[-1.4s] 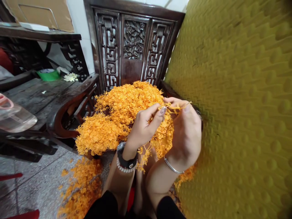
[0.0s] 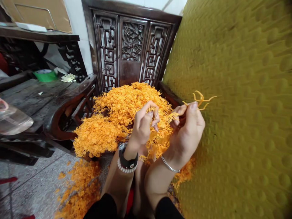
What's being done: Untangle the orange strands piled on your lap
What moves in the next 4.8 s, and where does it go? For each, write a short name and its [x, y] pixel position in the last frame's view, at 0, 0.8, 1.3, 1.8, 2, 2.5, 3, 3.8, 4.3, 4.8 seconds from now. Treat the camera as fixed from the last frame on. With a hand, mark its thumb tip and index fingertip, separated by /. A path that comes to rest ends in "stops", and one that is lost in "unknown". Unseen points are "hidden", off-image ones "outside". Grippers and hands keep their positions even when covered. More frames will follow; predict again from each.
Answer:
orange branching plastic strand: [171, 118] [170, 127] [171, 123] [163, 127] [166, 137] [172, 129] [183, 131] [169, 108] [169, 103] [170, 103]
handful of small orange plastic florets: [141, 108] [139, 113] [139, 115] [139, 117] [139, 117] hidden hidden hidden hidden [142, 115]
left hand: [156, 110]/[158, 116] [137, 99]/[144, 114] [165, 113]/[160, 119] [161, 111]/[158, 121] [143, 105]/[143, 119] [148, 105]/[154, 109] [181, 138]/[180, 137] [158, 108]/[161, 104] [153, 105]/[155, 105] [140, 100]/[145, 109]
right hand: [194, 103]/[180, 114] [210, 100]/[195, 116] [206, 102]/[194, 99] [194, 98]/[182, 107] [197, 105]/[181, 113] [214, 110]/[222, 111] [230, 124]/[252, 114] [195, 107]/[186, 99] [164, 105]/[163, 120] [176, 100]/[169, 117]

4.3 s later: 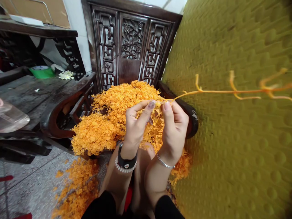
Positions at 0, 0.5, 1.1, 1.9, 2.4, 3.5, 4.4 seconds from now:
orange branching plastic strand: [169, 102] [170, 102] [161, 114] [175, 101] [170, 103] [174, 111] [186, 109]
handful of small orange plastic florets: hidden [142, 113] [115, 134] hidden hidden [103, 115] hidden
left hand: [153, 103]/[155, 103] [140, 98]/[145, 107] [51, 130]/[106, 137] [160, 118]/[162, 101] [149, 103]/[150, 111] [101, 105]/[101, 106] [161, 110]/[156, 117]
right hand: [164, 104]/[163, 118] [176, 98]/[169, 115] [179, 97]/[172, 111] [185, 100]/[172, 111] [157, 108]/[161, 125] [190, 100]/[172, 99] [178, 99]/[173, 83]

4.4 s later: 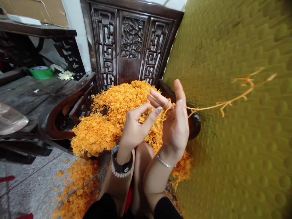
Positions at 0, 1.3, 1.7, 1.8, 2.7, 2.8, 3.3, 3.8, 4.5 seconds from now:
orange branching plastic strand: [189, 111] [196, 113] [193, 115] [191, 117] [187, 127] [200, 123] [192, 110] [181, 121] [185, 128]
handful of small orange plastic florets: hidden [147, 118] [146, 118] [147, 123] [149, 124] [143, 120] [144, 122] [144, 124] [149, 120]
left hand: [162, 112]/[157, 119] [147, 101]/[153, 113] [148, 106]/[152, 108] [149, 110]/[150, 119] [147, 99]/[146, 119] [142, 97]/[144, 114] [149, 102]/[161, 112] [151, 105]/[149, 120] [149, 107]/[159, 112]
right hand: [180, 100]/[174, 83] [191, 106]/[181, 113] [187, 106]/[184, 122] [185, 107]/[184, 124] [172, 102]/[166, 114] [173, 102]/[166, 111] [187, 102]/[183, 118] [165, 110]/[163, 127] [177, 99]/[160, 96]

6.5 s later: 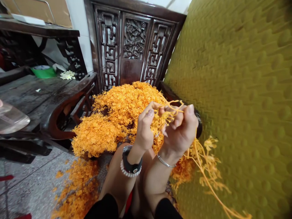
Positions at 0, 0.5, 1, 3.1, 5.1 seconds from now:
orange branching plastic strand: [194, 137] [193, 131] [197, 125] [226, 131] hidden
handful of small orange plastic florets: hidden hidden [131, 131] [138, 118] hidden
left hand: [156, 109]/[163, 111] [177, 124]/[179, 126] [131, 114]/[135, 130] [137, 102]/[140, 111] [152, 108]/[157, 113]
right hand: [190, 104]/[177, 126] [192, 100]/[186, 121] [200, 106]/[188, 124] [189, 143]/[160, 107] [156, 105]/[163, 114]

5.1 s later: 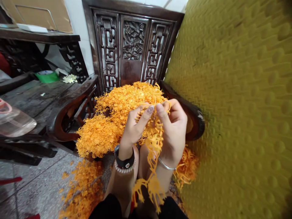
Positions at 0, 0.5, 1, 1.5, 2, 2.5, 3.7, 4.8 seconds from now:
orange branching plastic strand: [154, 143] [171, 139] [191, 138] [169, 134] [158, 135] [158, 139] hidden [163, 102]
handful of small orange plastic florets: hidden [137, 120] [120, 126] [133, 118] [135, 123] [137, 129] [123, 119] hidden
left hand: [152, 108]/[158, 112] [150, 112]/[153, 118] [131, 108]/[146, 129] [143, 104]/[148, 114] [173, 129]/[160, 133] [155, 114]/[148, 128] [119, 99]/[119, 113] [99, 123]/[102, 118]
right hand: [156, 105]/[164, 113] [182, 112]/[176, 129] [204, 113]/[184, 132] [183, 99]/[166, 115] [183, 98]/[171, 116] [189, 97]/[173, 119] unknown

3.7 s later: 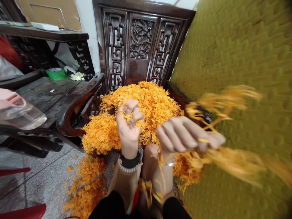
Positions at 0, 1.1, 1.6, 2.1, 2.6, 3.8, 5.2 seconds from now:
orange branching plastic strand: hidden [172, 103] [173, 117] [189, 106] [177, 127] [184, 126] [178, 129]
left hand: [128, 99]/[127, 112] [104, 121]/[107, 117] [180, 108]/[175, 93] [185, 95]/[186, 97] [180, 125]/[172, 123] [153, 97]/[153, 95] [173, 101]/[177, 116]

